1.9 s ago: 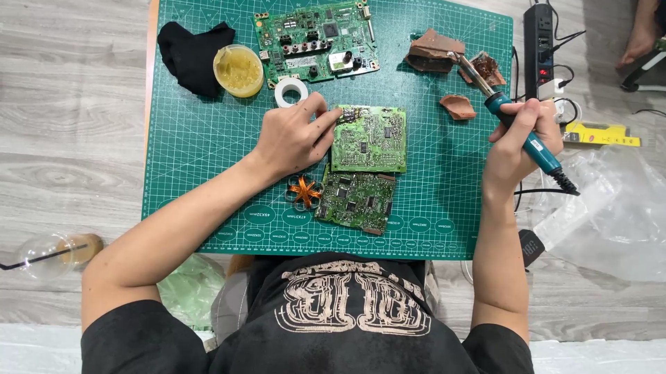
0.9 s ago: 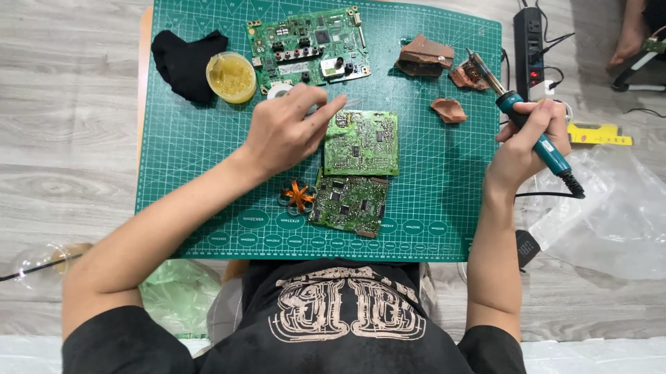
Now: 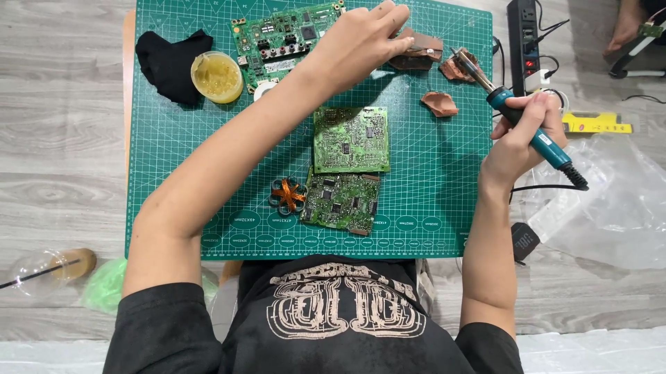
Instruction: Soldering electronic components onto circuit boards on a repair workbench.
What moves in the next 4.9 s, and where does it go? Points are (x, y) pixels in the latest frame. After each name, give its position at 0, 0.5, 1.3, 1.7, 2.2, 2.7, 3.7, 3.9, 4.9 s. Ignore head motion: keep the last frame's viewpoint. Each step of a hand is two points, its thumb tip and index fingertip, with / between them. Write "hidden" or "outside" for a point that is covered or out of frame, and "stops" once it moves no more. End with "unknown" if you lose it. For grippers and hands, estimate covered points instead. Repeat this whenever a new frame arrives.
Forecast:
left hand: (380, 35)/(400, 38) (383, 34)/(408, 37) (387, 38)/(416, 33) (382, 35)/(406, 37) (389, 39)/(422, 37) (398, 37)/(423, 37) (390, 36)/(423, 34) (393, 46)/(420, 40) (394, 42)/(420, 36)

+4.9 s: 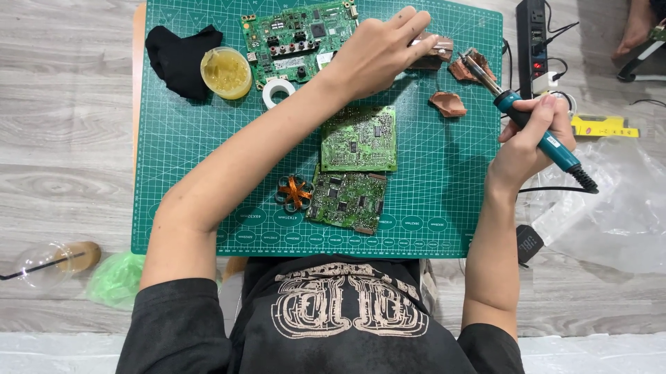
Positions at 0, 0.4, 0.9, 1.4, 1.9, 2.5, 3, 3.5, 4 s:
teal soldering iron: (521, 115) (523, 116) (513, 115) (509, 114) stops
metal tweezers: (434, 46) (436, 44) (435, 44) (435, 44) (436, 47) (431, 44) (411, 45) (353, 108) (337, 105)
left hand: (405, 41)/(431, 35) (401, 38)/(430, 29) (404, 42)/(432, 34) (408, 40)/(430, 35) (410, 46)/(431, 38) (401, 40)/(428, 33) (357, 48)/(399, 38) (321, 119)/(341, 104) (319, 116)/(330, 100)
right hand: (552, 98)/(516, 111) (553, 99)/(517, 112) (545, 99)/(510, 111) (539, 97)/(504, 108) (538, 97)/(505, 107) (541, 95)/(507, 105) (536, 91)/(502, 101) (538, 92)/(506, 103) (531, 93)/(503, 104)

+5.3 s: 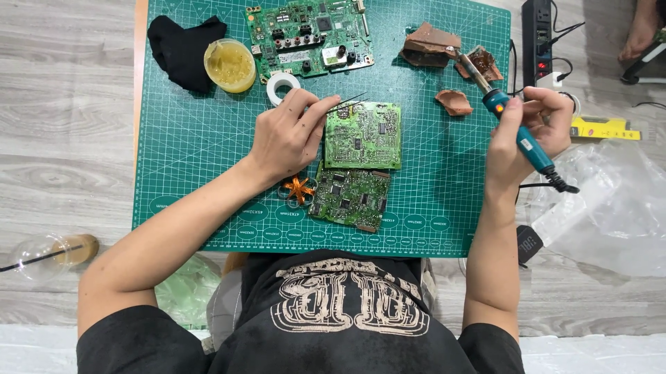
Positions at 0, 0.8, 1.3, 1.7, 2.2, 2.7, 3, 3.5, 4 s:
teal soldering iron: (507, 117) (485, 120) (487, 122) (485, 125) (511, 119) (529, 116) (528, 113) (515, 106) (500, 108)
metal tweezers: (342, 103) (341, 103) (341, 102) (341, 103) (348, 95) (430, 31) (424, 23) (366, 18) (378, 29)
large brown pottery shard: (430, 47) (430, 47) (430, 47) (430, 47) (430, 47) (430, 47) (430, 47) (431, 46) (410, 49)
left hand: (323, 112)/(336, 96) (325, 112)/(336, 97) (324, 112)/(335, 97) (324, 112)/(335, 96) (326, 102)/(339, 89) (387, 23)/(417, 20) (387, 21)/(408, 21) (337, 27)/(357, 14) (350, 35)/(370, 23)
right hand: (521, 98)/(526, 94) (475, 107)/(488, 117) (479, 114)/(488, 120) (476, 120)/(482, 130) (509, 105)/(519, 115) (532, 102)/(537, 115) (531, 95)/(532, 109) (514, 85)/(517, 99) (502, 90)/(505, 103)

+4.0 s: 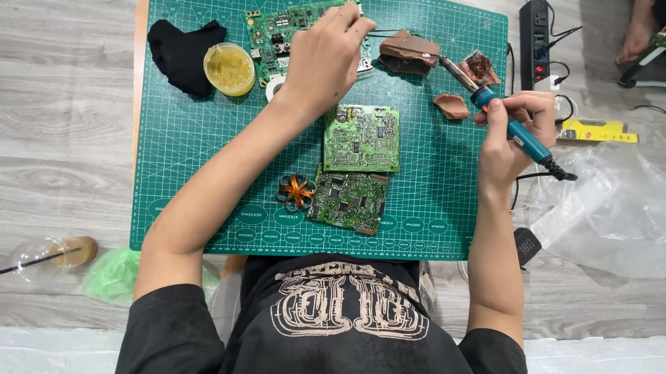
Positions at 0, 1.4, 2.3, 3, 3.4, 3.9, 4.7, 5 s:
teal soldering iron: (497, 112) (509, 115) (502, 119) (502, 118) (502, 119) (483, 117) (477, 116) (477, 115)
metal tweezers: (377, 33) (393, 48) (394, 57) (399, 49) stops
left hand: (349, 39)/(368, 27) (356, 45)/(385, 37) (365, 57)/(387, 43) (365, 49)/(390, 37) (361, 48)/(385, 39) stops
right hand: (499, 95)/(502, 108) (517, 100)/(520, 110) (511, 105)/(515, 112) (514, 106)/(517, 113) (513, 105)/(517, 113) (489, 105)/(494, 112) (477, 104)/(485, 112) (478, 103)/(486, 111)

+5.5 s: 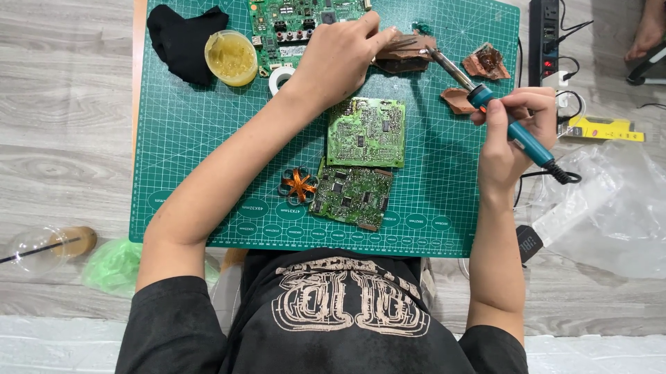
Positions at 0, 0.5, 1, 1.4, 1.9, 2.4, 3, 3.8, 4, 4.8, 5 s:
teal soldering iron: (494, 111) (496, 119) (495, 128) (493, 124) (500, 126) (502, 125) stops
left hand: (368, 46)/(391, 26) (365, 45)/(392, 28) (365, 45)/(392, 29) (366, 46)/(393, 29) (370, 44)/(397, 29) (371, 48)/(395, 31) (369, 56)/(396, 38) (364, 48)/(396, 35) (364, 50)/(395, 35) (374, 53)/(398, 47) (371, 55)/(399, 50)
right hand: (497, 96)/(503, 104) (496, 106)/(507, 108) (491, 117)/(505, 116) (487, 115)/(500, 114) (496, 113)/(507, 115) (498, 111)/(510, 113) stops

